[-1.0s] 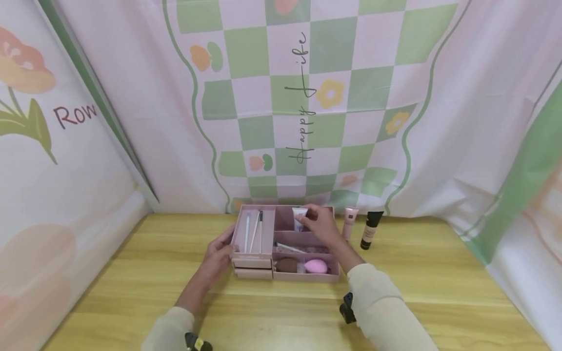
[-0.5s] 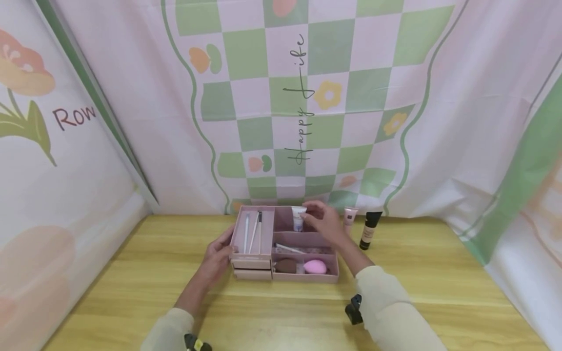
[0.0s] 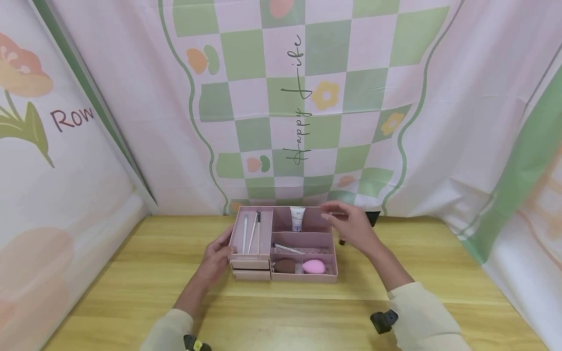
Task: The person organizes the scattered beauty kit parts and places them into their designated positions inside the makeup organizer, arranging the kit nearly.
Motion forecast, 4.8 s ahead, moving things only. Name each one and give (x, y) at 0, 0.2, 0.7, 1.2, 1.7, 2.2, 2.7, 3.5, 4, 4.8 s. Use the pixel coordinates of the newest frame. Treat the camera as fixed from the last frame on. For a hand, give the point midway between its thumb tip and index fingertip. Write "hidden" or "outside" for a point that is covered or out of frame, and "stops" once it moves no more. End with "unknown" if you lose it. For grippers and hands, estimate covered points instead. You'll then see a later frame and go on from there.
black and beige foundation tube: (371, 222) (371, 222) (371, 222) (367, 230) (366, 229) (370, 216) (354, 199) (311, 215) (310, 222) (309, 220)
right hand: (333, 211) (352, 207) (388, 202) (380, 212) (378, 214) (383, 201) (368, 185) (321, 201) (320, 212) (329, 210)

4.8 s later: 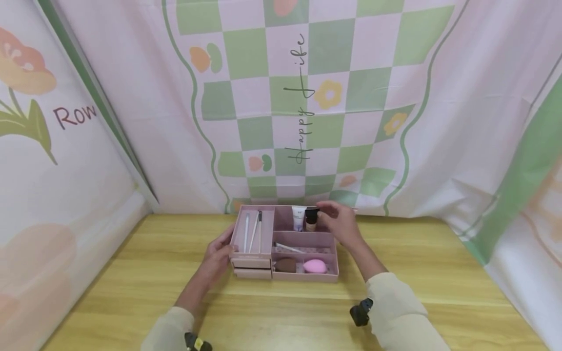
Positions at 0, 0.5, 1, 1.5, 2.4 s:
right hand: (330, 210) (353, 203) (368, 204) (362, 213) (365, 202)

